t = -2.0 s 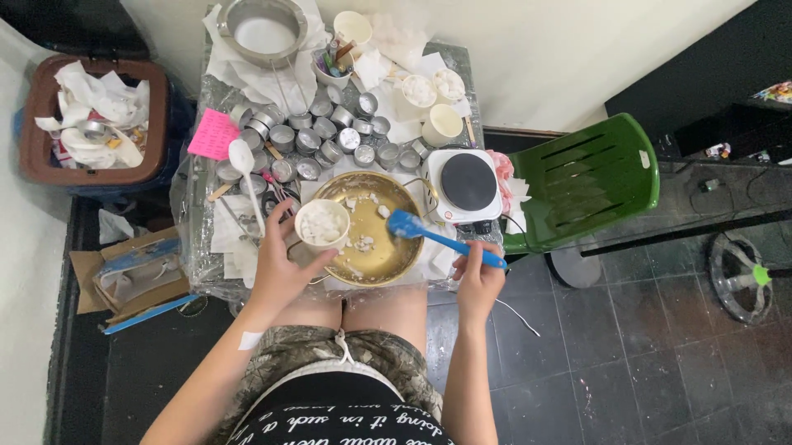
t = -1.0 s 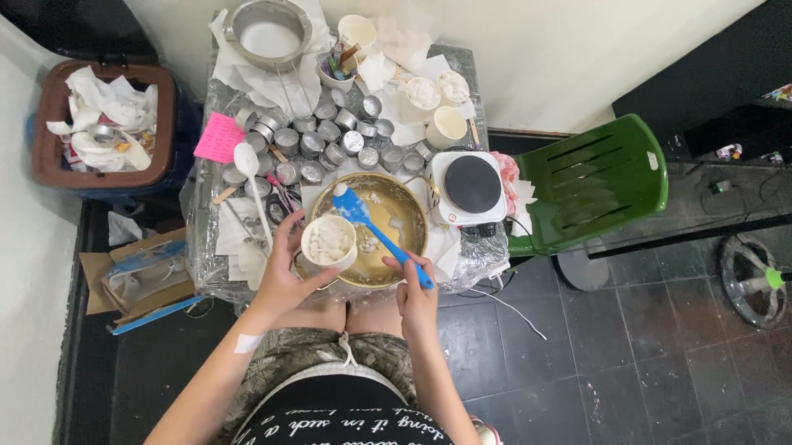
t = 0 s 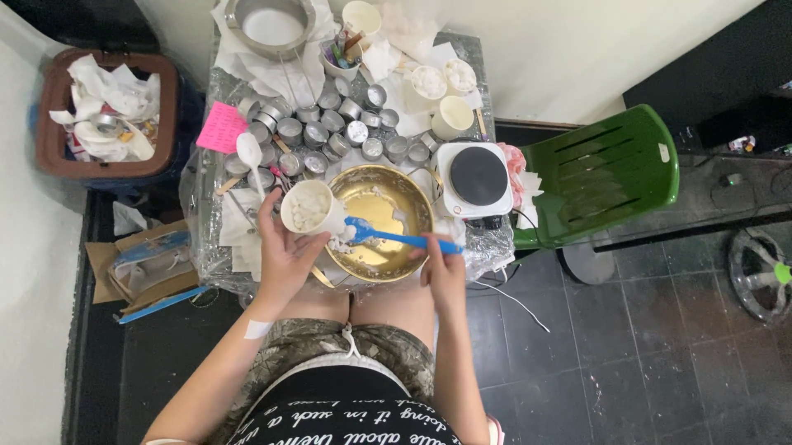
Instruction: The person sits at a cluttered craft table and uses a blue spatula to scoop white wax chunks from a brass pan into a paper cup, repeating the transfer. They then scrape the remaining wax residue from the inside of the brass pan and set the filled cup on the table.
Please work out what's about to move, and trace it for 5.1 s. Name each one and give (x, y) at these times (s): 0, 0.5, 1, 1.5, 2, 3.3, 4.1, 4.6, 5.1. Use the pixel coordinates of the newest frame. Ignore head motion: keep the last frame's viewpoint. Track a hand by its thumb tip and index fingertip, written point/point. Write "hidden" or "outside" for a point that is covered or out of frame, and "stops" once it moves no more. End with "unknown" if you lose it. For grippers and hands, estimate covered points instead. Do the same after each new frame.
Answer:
blue spatula: (401, 239) (388, 262) (434, 247) (451, 257) (387, 274) (453, 246) (392, 228) (388, 257) (422, 256)
paper cup of wax chunks: (311, 208) (307, 220) (340, 232) (339, 227) (336, 232) (341, 221) (319, 209) (314, 211) (287, 214)
left hand: (325, 238)/(279, 192) (323, 250)/(281, 203) (345, 263)/(310, 201) (348, 257)/(313, 197) (345, 264)/(311, 206) (350, 251)/(305, 190) (332, 238)/(281, 182) (331, 241)/(269, 184) (307, 241)/(241, 187)
right hand: (430, 241)/(420, 237) (424, 277)/(408, 267) (478, 278)/(464, 265) (491, 270)/(484, 264) (420, 282)/(411, 282) (483, 273)/(479, 266) (426, 214)/(413, 218) (429, 266)/(415, 259) (458, 269)/(447, 264)

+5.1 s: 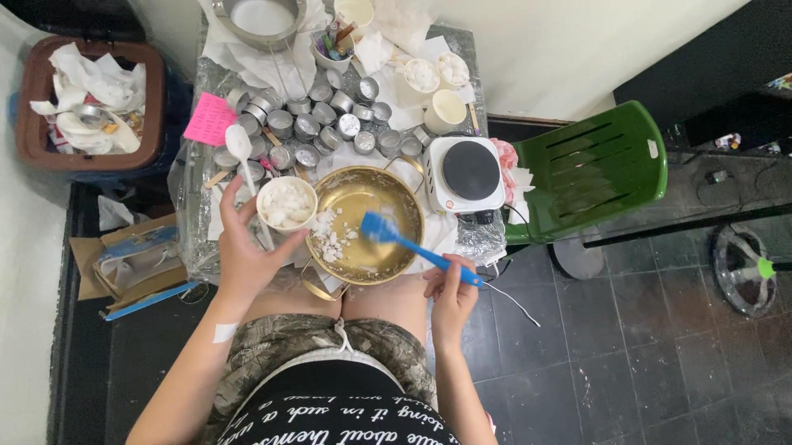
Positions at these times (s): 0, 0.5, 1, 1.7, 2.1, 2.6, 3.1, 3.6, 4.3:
blue spatula: (421, 251) (442, 259) (434, 253) (429, 246) (495, 243) (456, 226) (460, 232) (489, 233) (524, 242)
brass pan with two handles: (364, 225) (364, 225) (364, 225) (383, 233) (450, 225) (411, 213) (417, 222) (444, 228) (481, 231)
paper cup of wax chunks: (286, 205) (327, 226) (344, 239) (272, 217) (336, 199) (311, 208) (333, 224) (327, 212) (369, 206)
left hand: (306, 233)/(241, 178) (335, 256)/(285, 193) (345, 269)/(309, 204) (294, 243)/(231, 193) (350, 225)/(301, 169) (325, 239)/(271, 178) (334, 257)/(313, 186) (330, 242)/(301, 178) (375, 232)/(344, 172)
right hand: (456, 264)/(445, 259) (473, 277)/(466, 271) (453, 269)/(451, 264) (428, 261)/(437, 240) (492, 262)/(504, 239) (457, 245)/(469, 223) (463, 250)/(470, 230) (497, 252)/(493, 238) (532, 262)/(531, 248)

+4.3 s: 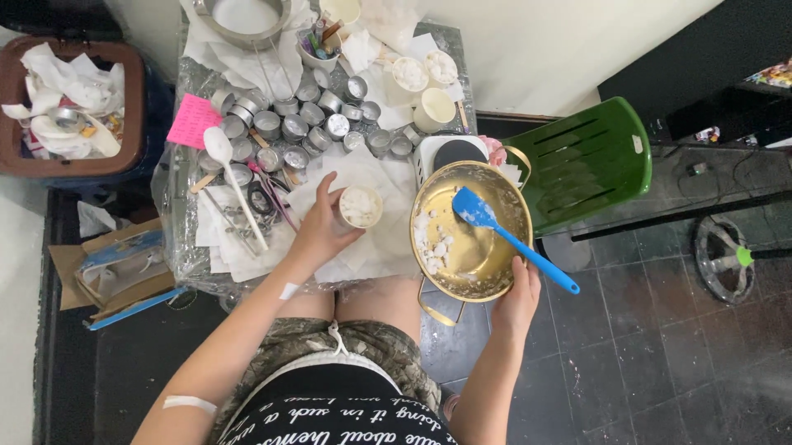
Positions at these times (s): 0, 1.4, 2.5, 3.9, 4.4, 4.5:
blue spatula: (514, 241) (413, 194) (375, 256) (418, 223) (400, 230) (404, 223)
brass pan with two handles: (471, 231) (329, 205) (342, 206) (327, 195) (313, 188) (304, 186)
left hand: (365, 234)/(333, 174) (237, 168)/(275, 149) (234, 195)/(278, 172) (240, 196)/(261, 163) (216, 197)/(243, 166) (201, 199)/(234, 164)
right hand: (521, 260)/(521, 246) (438, 198)/(425, 191) (396, 267)/(387, 276) (469, 194)/(445, 214) (456, 220)/(433, 231) (463, 216)/(439, 224)

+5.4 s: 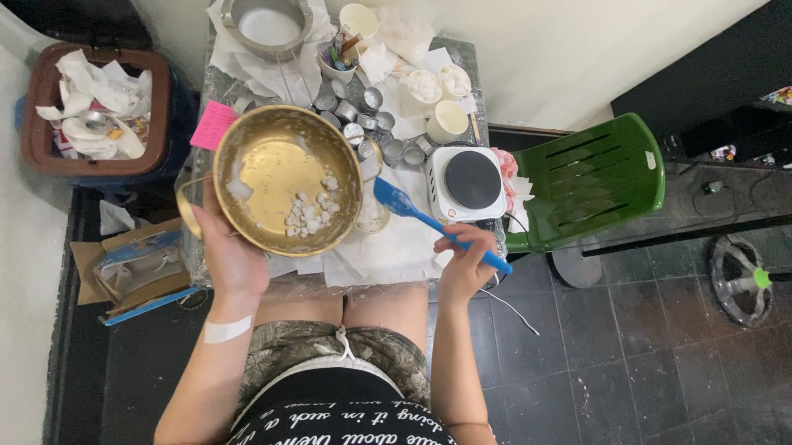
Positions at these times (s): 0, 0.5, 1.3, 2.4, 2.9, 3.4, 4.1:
blue spatula: (441, 227) (401, 201) (426, 212) (418, 212) (380, 233) (391, 225) (439, 227)
brass pan with two handles: (288, 180) (310, 193) (299, 188) (321, 197) (321, 187) (326, 189) (272, 175)
left hand: (190, 206)/(215, 169) (221, 206)/(234, 174) (199, 208)/(231, 173) (229, 212)/(235, 174) (237, 212)/(251, 176) (238, 216)/(258, 183) (179, 214)/(202, 175)
right hand: (485, 238)/(462, 238) (439, 171)/(424, 191) (481, 203)/(458, 214) (461, 190)/(442, 207) (426, 214)/(406, 229) (446, 216)/(425, 227) (479, 220)/(459, 229)

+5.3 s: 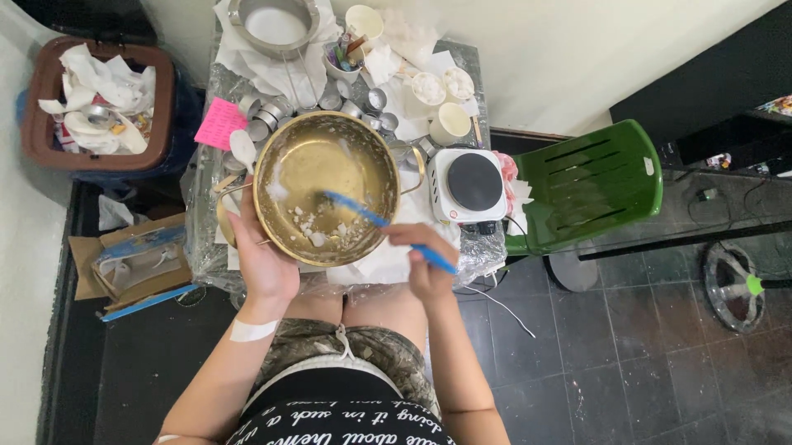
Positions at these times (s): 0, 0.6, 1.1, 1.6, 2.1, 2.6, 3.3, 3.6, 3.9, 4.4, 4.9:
blue spatula: (387, 229) (386, 228) (345, 239) (351, 278) (328, 224) (347, 252) (412, 203) (428, 178) (419, 189) (378, 222) (420, 208)
brass pan with two handles: (327, 188) (325, 185) (332, 189) (327, 183) (316, 186) (309, 189) (308, 182) (335, 187) (333, 168) (333, 171) (311, 164)
left hand: (227, 213)/(253, 176) (225, 212)/(241, 174) (230, 210)/(244, 171) (224, 208)/(238, 169) (196, 213)/(230, 173) (201, 216)/(232, 179) (207, 212)/(223, 174) (247, 193)/(237, 159) (233, 173)/(255, 142) (244, 182)/(250, 153) (215, 199)/(231, 167)
right hand: (405, 250)/(394, 240) (405, 247)/(393, 243) (389, 267)/(377, 266) (382, 314)/(381, 310) (399, 236)/(363, 236) (370, 267)/(356, 267) (450, 225)/(429, 216) (455, 158)/(446, 166) (448, 162)/(438, 176) (417, 207)/(404, 216) (464, 205)/(449, 211)

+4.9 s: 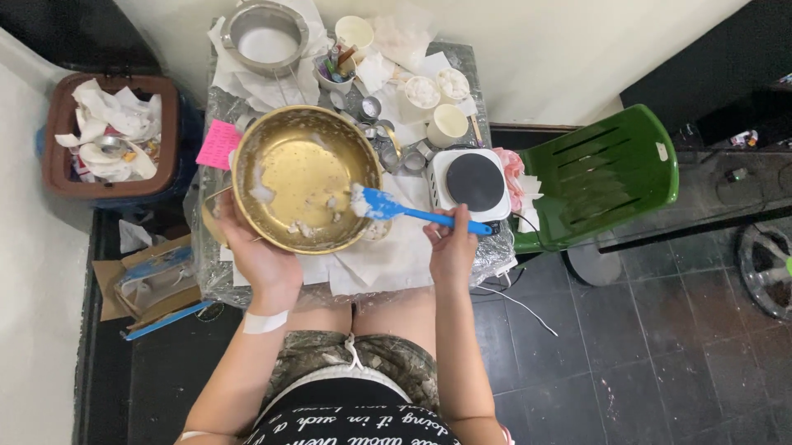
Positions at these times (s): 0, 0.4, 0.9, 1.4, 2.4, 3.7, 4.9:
blue spatula: (422, 215) (442, 233) (458, 230) (390, 238) (392, 217) (397, 239) (460, 218)
brass pan with two handles: (308, 179) (274, 174) (278, 177) (334, 176) (336, 185) (345, 188) (352, 197)
left hand: (217, 218)/(231, 186) (180, 226)/(199, 188) (182, 228)/(198, 189) (239, 201)/(245, 166) (235, 206)/(247, 173) (249, 199)/(256, 166) (242, 208)/(259, 171)
right hand: (466, 210)/(451, 217) (472, 228)/(463, 235) (503, 237)/(487, 239) (392, 254)/(400, 248) (421, 230)/(419, 229) (429, 243)/(433, 236) (483, 214)/(471, 216)

